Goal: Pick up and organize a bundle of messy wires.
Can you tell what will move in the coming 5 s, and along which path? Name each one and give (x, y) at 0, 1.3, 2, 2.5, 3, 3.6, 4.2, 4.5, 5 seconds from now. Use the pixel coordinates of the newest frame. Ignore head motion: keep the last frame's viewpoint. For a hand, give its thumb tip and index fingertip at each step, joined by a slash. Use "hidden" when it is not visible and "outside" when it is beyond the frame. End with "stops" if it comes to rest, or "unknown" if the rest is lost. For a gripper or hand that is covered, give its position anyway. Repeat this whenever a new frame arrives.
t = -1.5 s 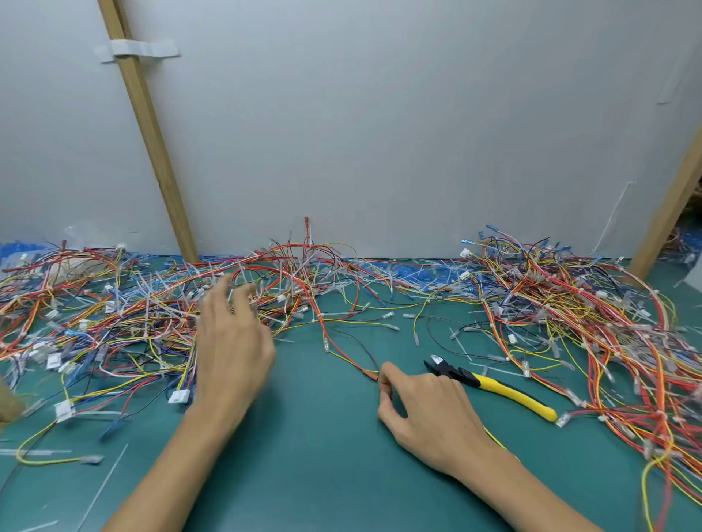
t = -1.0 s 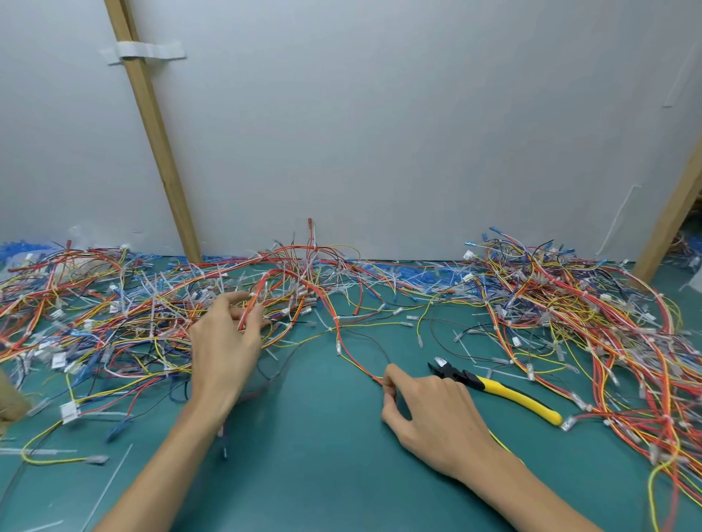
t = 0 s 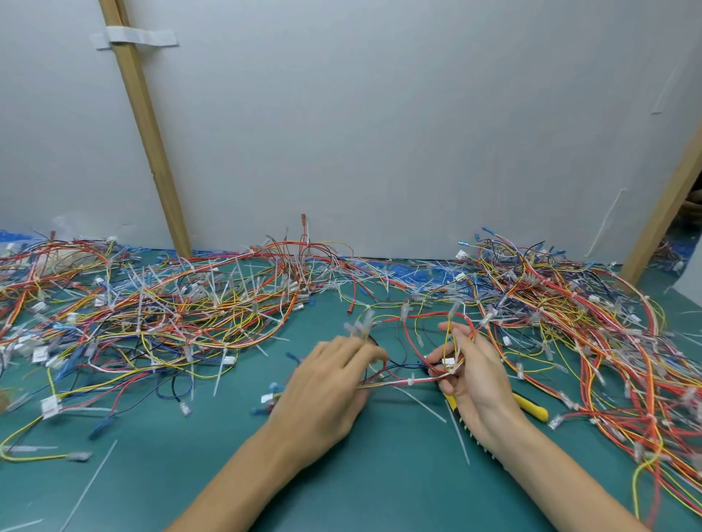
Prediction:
multicolored wire harness with zip ties: (417, 378) (421, 350) (417, 362) (414, 369) (406, 368) (406, 366) (410, 368) (416, 352) (404, 363)
left hand: (369, 393)/(386, 364) (378, 376)/(364, 319) unknown
right hand: (453, 329)/(441, 328) (460, 335)/(468, 393) unknown

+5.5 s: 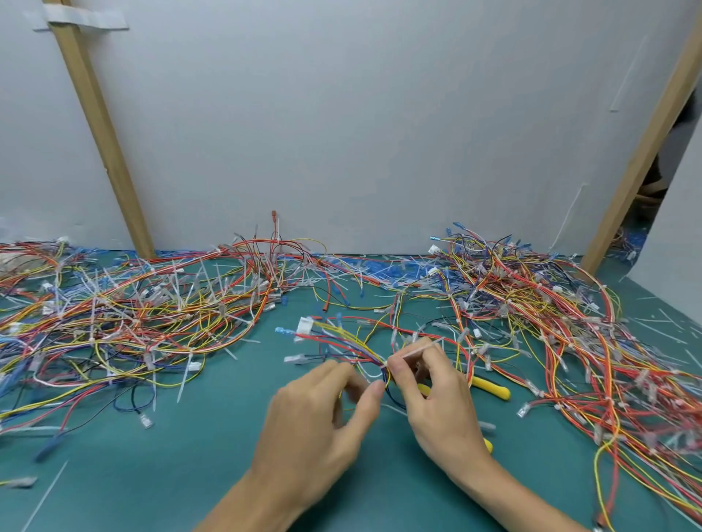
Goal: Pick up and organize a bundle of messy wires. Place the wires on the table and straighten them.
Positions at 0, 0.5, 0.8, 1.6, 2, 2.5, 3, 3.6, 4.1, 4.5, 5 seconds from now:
multicolored wire harness with zip ties: (386, 356) (374, 360) (373, 357) (411, 256) (408, 247) (402, 295) (353, 366) (389, 458) (385, 428) (377, 434) (380, 435)
left hand: (378, 382)/(355, 404) (374, 372)/(366, 380) (373, 375)/(365, 378) (347, 355)/(325, 295) (390, 388)/(369, 310) (390, 398)/(400, 410) (266, 340)/(249, 382) (328, 342)/(326, 314) (334, 296)/(332, 306) (326, 340)/(320, 347) (334, 350)/(331, 351)
right hand: (390, 355)/(390, 367) (375, 367)/(377, 379) (376, 367)/(378, 377) (412, 201)/(381, 206) (401, 143)/(386, 134) (421, 197)/(408, 194) (437, 307)/(428, 301) (424, 352)/(415, 342) (441, 334)/(438, 339) (444, 333)/(441, 342) (429, 342)/(428, 344)

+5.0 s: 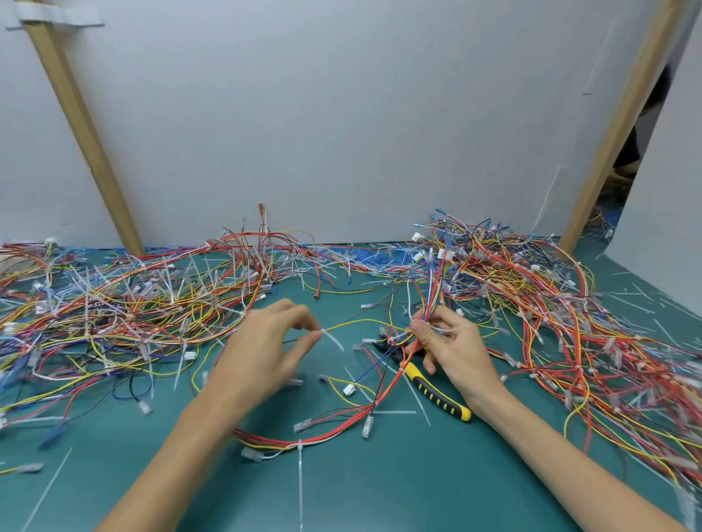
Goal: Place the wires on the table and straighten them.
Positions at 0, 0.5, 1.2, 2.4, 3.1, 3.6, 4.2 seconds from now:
left hand: (321, 333)/(318, 334) (333, 323)/(324, 331) (344, 323)/(334, 328) (329, 341)/(327, 358) (340, 353)/(331, 360) (284, 330)/(279, 337) (355, 327)/(354, 320)
right hand: (412, 322)/(411, 324) (411, 322)/(411, 324) (407, 326)/(410, 327) (409, 327)/(410, 330) (409, 325)/(411, 327) (408, 325)/(417, 338) (402, 329)/(412, 336)

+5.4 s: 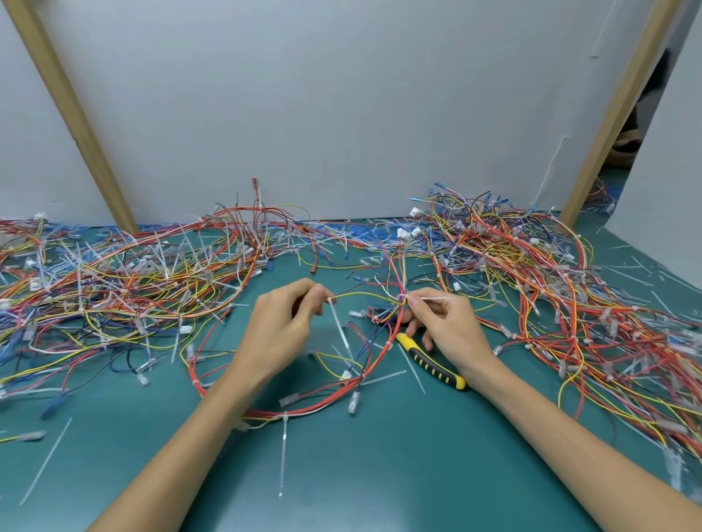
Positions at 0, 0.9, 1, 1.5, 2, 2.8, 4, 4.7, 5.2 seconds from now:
multicolored wire harness with zip ties: (358, 381) (349, 385) (349, 385) (329, 371) (332, 360) (339, 331) (351, 323) stops
left hand: (323, 290)/(332, 303) (342, 310)/(346, 314) (345, 307)/(348, 311) (312, 299)/(311, 303) (302, 292)/(299, 293) (335, 295)/(327, 292) (359, 326)/(362, 317) (359, 323)/(354, 290) (356, 335)/(352, 327)
right hand: (409, 296)/(401, 304) (358, 325)/(369, 363) (359, 325)/(370, 363) (328, 351)/(338, 374) (346, 338)/(366, 375) (373, 351)/(356, 311) (366, 328)/(388, 356) (389, 303)/(389, 334) (398, 300)/(392, 329)

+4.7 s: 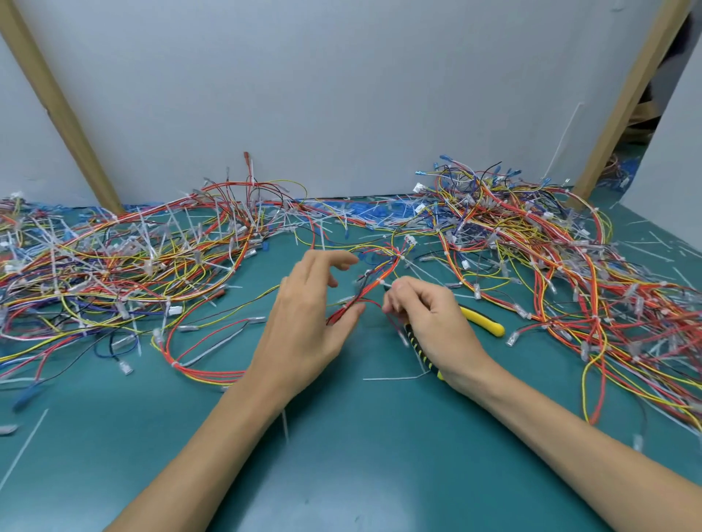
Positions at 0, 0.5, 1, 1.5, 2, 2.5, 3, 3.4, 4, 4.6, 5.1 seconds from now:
multicolored wire harness with zip ties: (353, 299) (353, 304) (342, 292) (353, 296) (354, 294) (346, 301) (343, 289) (341, 289) (347, 293) (361, 295) (382, 293)
left hand: (362, 304)/(356, 267) (359, 316)/(354, 308) (336, 293)/(344, 310) (351, 307)/(355, 293) (348, 299)/(348, 287) (346, 318)/(339, 307) (333, 296)/(345, 286) (335, 288)/(344, 282) (338, 314)/(344, 317) (352, 314)/(356, 317) (332, 325)/(340, 306)
right hand: (394, 282)/(395, 315) (404, 278)/(398, 309) (357, 316)/(357, 328) (358, 323)/(364, 343) (360, 323)/(368, 348) (388, 286)/(380, 303) (379, 298)/(393, 328) (353, 332)/(360, 371) (364, 321)/(373, 355) (362, 320)/(384, 348) (428, 272)/(429, 302)

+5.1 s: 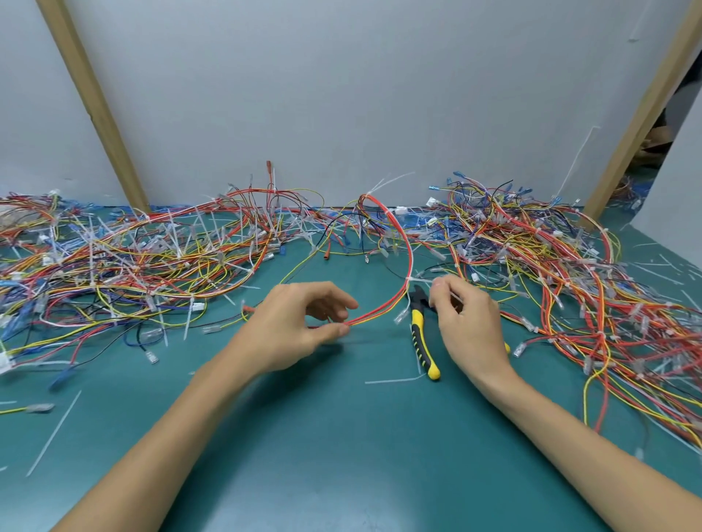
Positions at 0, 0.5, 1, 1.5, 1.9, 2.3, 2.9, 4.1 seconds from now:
multicolored wire harness with zip ties: (395, 299) (395, 280) (402, 297) (405, 306) (406, 309) (405, 309) (404, 282) (399, 366)
left hand: (346, 327)/(354, 310) (340, 293)/(347, 290) (361, 315)/(364, 304) (355, 319)/(365, 312) (354, 322)/(365, 316) (353, 320)/(364, 313) (308, 270)/(345, 269) (294, 250)/(307, 255)
right hand: (440, 281)/(439, 311) (377, 321)/(383, 297) (375, 329)/(389, 347) (376, 334)/(382, 347) (372, 337)/(393, 357) (370, 333)/(386, 352) (419, 290)/(420, 316) (315, 456)/(320, 456)

